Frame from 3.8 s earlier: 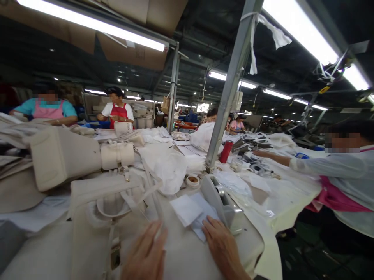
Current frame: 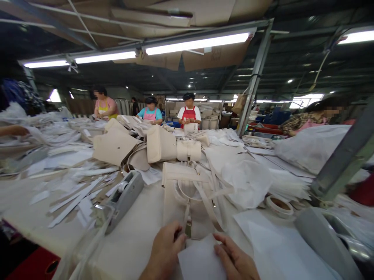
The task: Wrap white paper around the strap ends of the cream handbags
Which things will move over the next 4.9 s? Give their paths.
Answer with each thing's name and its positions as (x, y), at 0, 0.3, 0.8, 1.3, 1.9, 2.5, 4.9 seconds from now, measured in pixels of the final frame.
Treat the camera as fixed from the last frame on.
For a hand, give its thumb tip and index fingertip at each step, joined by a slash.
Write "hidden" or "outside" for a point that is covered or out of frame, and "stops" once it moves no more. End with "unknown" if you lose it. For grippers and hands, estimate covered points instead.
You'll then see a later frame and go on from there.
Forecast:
white paper sheet: (202, 261) (200, 248) (193, 237) (190, 241) (184, 238) (186, 235) (184, 232)
cream handbag with strap: (187, 198) (187, 195) (186, 191) (186, 192) (185, 191) (186, 189) (185, 187)
left hand: (183, 235)/(183, 237) (185, 229)/(183, 226) (187, 235)/(183, 233) (185, 235)/(181, 237) (176, 226)/(169, 213) (192, 206)/(188, 211) (195, 206)/(192, 214)
right hand: (216, 240)/(212, 234) (210, 229)/(207, 224) (193, 217)/(188, 219) (191, 218)/(189, 220) (185, 224)/(185, 217) (188, 222)/(189, 213) (195, 240)/(197, 223)

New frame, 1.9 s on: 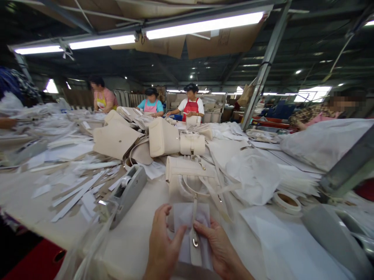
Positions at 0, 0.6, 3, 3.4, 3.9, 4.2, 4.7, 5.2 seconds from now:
white paper sheet: (191, 235) (193, 232) (190, 228) (190, 227) (189, 223) (187, 221) (190, 222) (195, 224)
left hand: (183, 223)/(175, 209) (199, 203)/(195, 208) (203, 203)/(199, 211) (202, 204)/(196, 208) (197, 201)/(193, 202) (196, 199)/(192, 202) (187, 195)/(190, 205) (204, 199)/(202, 204)
right hand: (192, 222)/(191, 214) (196, 220)/(196, 210) (203, 238)/(203, 219) (199, 219)/(192, 222) (195, 195)/(192, 199) (194, 197)/(191, 201) (195, 197)/(192, 200) (198, 199)/(196, 203)

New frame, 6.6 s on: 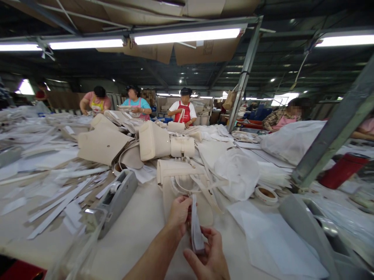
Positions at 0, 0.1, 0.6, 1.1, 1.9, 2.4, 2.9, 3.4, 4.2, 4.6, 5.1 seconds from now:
white paper sheet: (196, 228) (196, 225) (198, 226) (196, 227) (191, 226) (192, 230) (190, 236) (191, 238) (192, 235) (191, 232) (195, 234)
left hand: (197, 199)/(193, 203) (196, 199)/(193, 203) (195, 200)/(191, 202) (191, 201)/(191, 201) (193, 200)/(189, 206) (193, 202)/(186, 206) (192, 205)/(189, 209) (193, 207)/(186, 212) (190, 211)/(188, 207) (195, 211)/(189, 214) (196, 209)/(189, 213)
right hand: (186, 249)/(197, 228) (188, 242)/(194, 242) (200, 239)/(201, 253) (200, 237)/(203, 239) (194, 211)/(188, 203) (190, 209)/(191, 202) (190, 213)/(190, 205) (188, 217)/(190, 204) (188, 215)/(191, 199) (192, 218)/(195, 203) (197, 258)/(195, 237)

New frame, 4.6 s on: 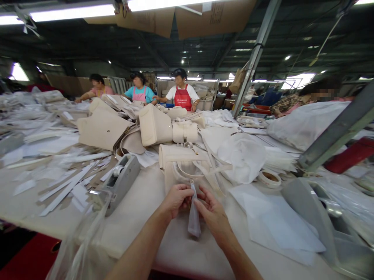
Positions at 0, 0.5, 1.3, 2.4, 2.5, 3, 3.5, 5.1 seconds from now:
white paper sheet: (193, 212) (197, 214) (197, 215) (196, 219) (196, 218) (195, 220) (186, 218) (195, 221)
right hand: (194, 200)/(197, 186) (199, 235)/(197, 216) (203, 236)/(200, 239) (199, 241)/(198, 246) (199, 241)/(198, 247) (202, 245)/(201, 252) (191, 181)/(193, 185) (201, 249)/(197, 246)

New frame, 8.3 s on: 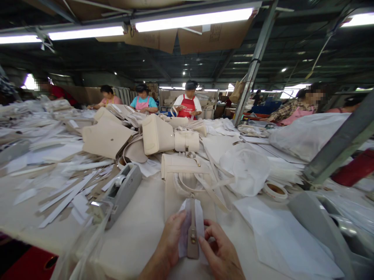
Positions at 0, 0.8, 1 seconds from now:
left hand: (190, 212)/(192, 216) (198, 221)/(196, 217) (200, 218)/(196, 214)
right hand: (198, 234)/(204, 246) (199, 220)/(195, 220) (193, 212)/(194, 213)

